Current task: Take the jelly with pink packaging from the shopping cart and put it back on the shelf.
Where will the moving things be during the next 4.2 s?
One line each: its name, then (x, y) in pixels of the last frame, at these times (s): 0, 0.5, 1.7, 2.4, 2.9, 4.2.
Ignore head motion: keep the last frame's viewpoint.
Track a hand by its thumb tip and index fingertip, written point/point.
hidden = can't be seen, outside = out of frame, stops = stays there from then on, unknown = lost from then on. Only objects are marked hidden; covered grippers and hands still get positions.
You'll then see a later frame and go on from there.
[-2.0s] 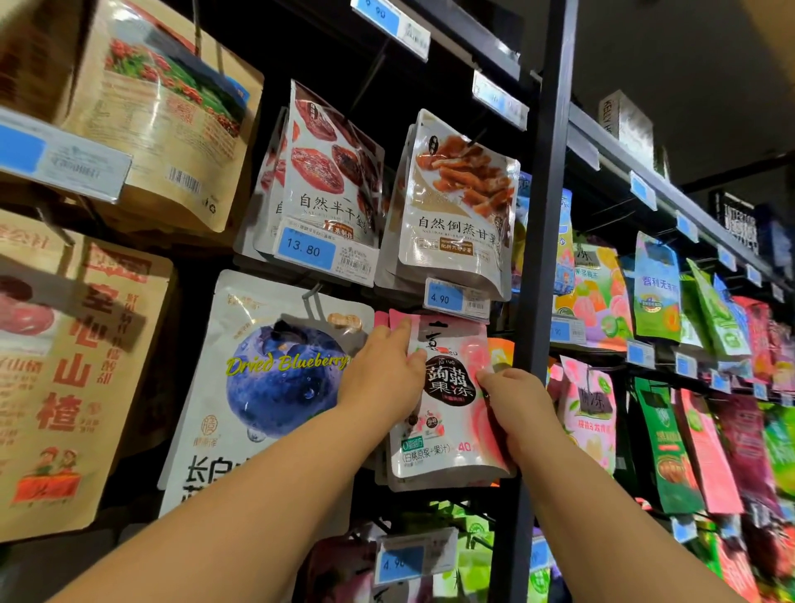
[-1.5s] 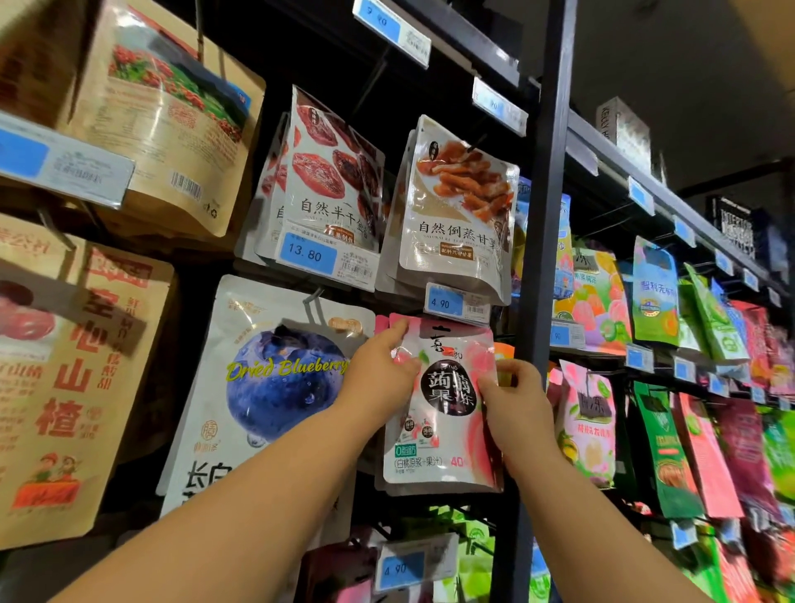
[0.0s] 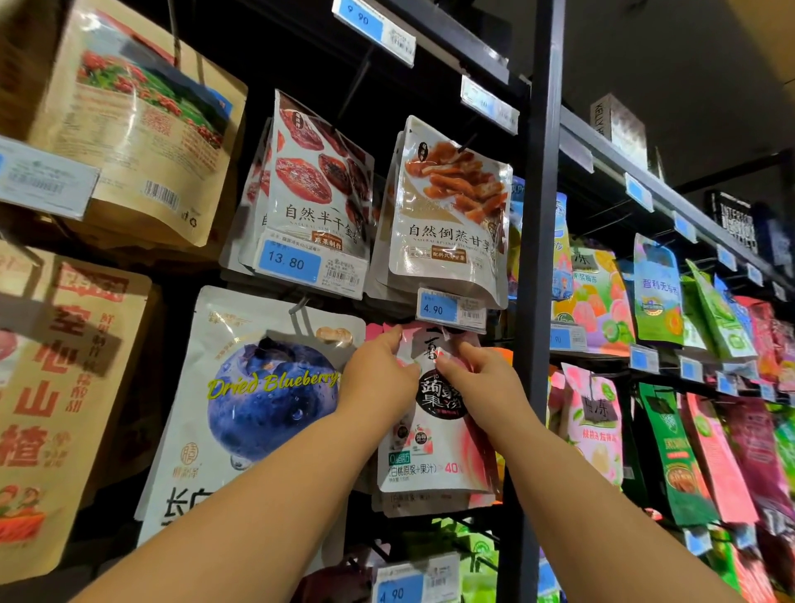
pink peach jelly pouch: (435, 408) (427, 422) (407, 411) (417, 421) hidden hidden
left hand: (414, 358)/(398, 319) (403, 376)/(393, 348) (396, 407)/(366, 365) (458, 557)/(420, 483) outside unknown
right hand: (430, 352)/(444, 346) (419, 379)/(435, 362) (427, 406)/(441, 371) (494, 526)/(487, 483) outside unknown

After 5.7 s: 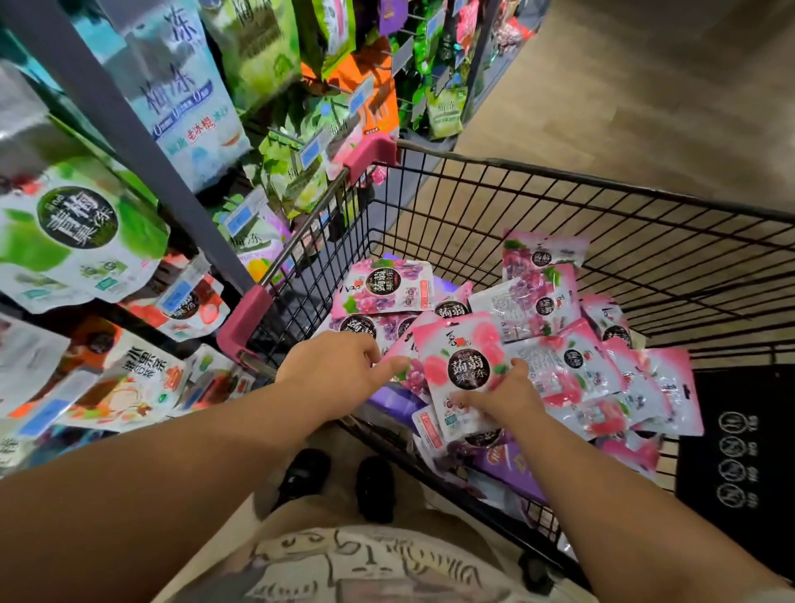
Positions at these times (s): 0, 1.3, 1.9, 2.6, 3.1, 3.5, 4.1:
pink peach jelly pouch: (463, 375) (389, 318) (387, 320) (386, 321) (386, 319) (384, 314) (382, 295)
pink peach jelly pouch: (565, 367) (565, 363) (560, 361) (471, 352) (471, 368) (468, 364) (481, 327)
left hand: (410, 356)/(376, 365) (390, 334)/(349, 373) (386, 335)/(347, 371) (386, 334)/(347, 372) (387, 335)/(348, 370) (387, 331)/(349, 370) (372, 322)/(346, 362)
right hand: (451, 395)/(510, 363) (528, 366)/(535, 371) (546, 389)/(544, 389) (484, 381)/(476, 379) (473, 403)/(509, 376) (469, 391)/(522, 368) (477, 358)/(508, 341)

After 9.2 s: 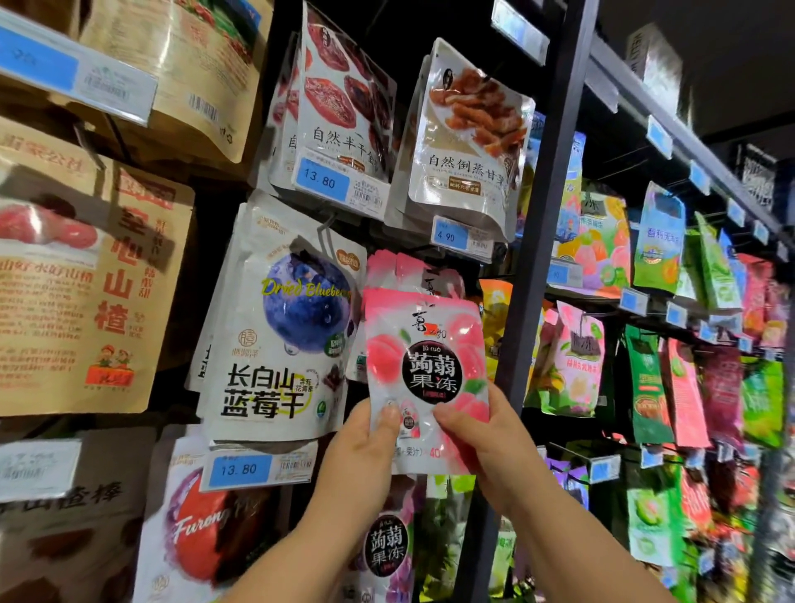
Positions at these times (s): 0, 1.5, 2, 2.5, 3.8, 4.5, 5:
pink peach jelly pouch: (426, 379) (423, 334) (433, 331) (432, 338) hidden hidden hidden
left hand: (395, 400)/(413, 401) (416, 350)/(392, 305) (419, 391)/(408, 355) outside outside outside outside
right hand: (431, 417)/(443, 384) (423, 343)/(455, 307) (439, 383)/(482, 345) outside unknown

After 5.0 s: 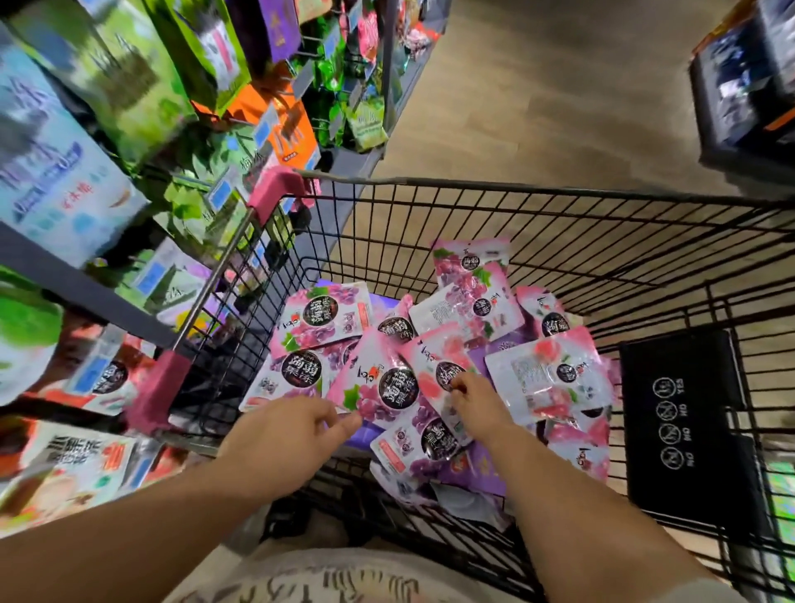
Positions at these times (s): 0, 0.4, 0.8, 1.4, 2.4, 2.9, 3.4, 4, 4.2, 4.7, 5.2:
pink peach jelly pouch: (445, 377) (447, 381) (448, 375) (368, 329) (346, 343) (347, 342) (342, 339) (341, 342) (342, 342) (339, 334) (311, 310)
pink peach jelly pouch: (549, 375) (549, 375) (549, 375) (549, 375) (547, 366) (559, 336) (468, 348) (466, 391) (474, 391) (472, 372) (420, 294)
left hand: (362, 409)/(334, 425) (360, 406)/(334, 417) (362, 403)/(336, 420) (360, 393)/(327, 410) (343, 375)/(307, 415) (343, 376)/(308, 416) (337, 376)/(301, 416) (337, 379)/(297, 421) (340, 379)/(300, 420) (338, 378)/(309, 417) (322, 359)/(311, 391)
right hand: (456, 392)/(450, 396) (453, 399)/(477, 390) (451, 394)/(467, 393) (377, 362)/(376, 363) (516, 389)/(526, 383) (561, 345)/(549, 352) (470, 377)/(475, 396) (464, 417)/(494, 392) (465, 418)/(512, 381) (467, 399)/(487, 393) (430, 338)/(438, 318)

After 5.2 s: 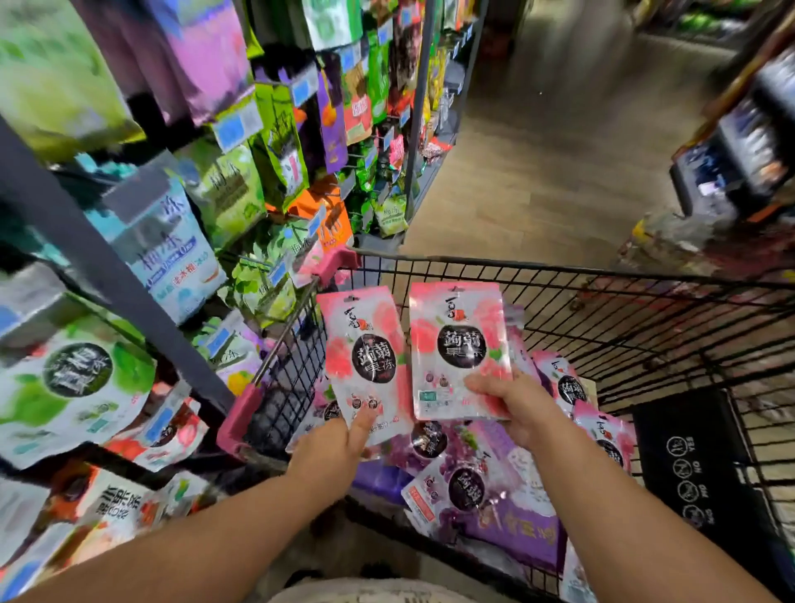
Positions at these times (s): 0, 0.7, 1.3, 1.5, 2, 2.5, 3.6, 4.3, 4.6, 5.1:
pink peach jelly pouch: (368, 363) (0, 201) hidden hidden hidden hidden hidden hidden hidden hidden
pink peach jelly pouch: (460, 349) (131, 177) hidden hidden hidden hidden hidden hidden hidden hidden
left hand: (379, 402)/(361, 435) (62, 282)/(102, 356) unknown
right hand: (464, 390)/(468, 375) (199, 296)/(248, 224) unknown

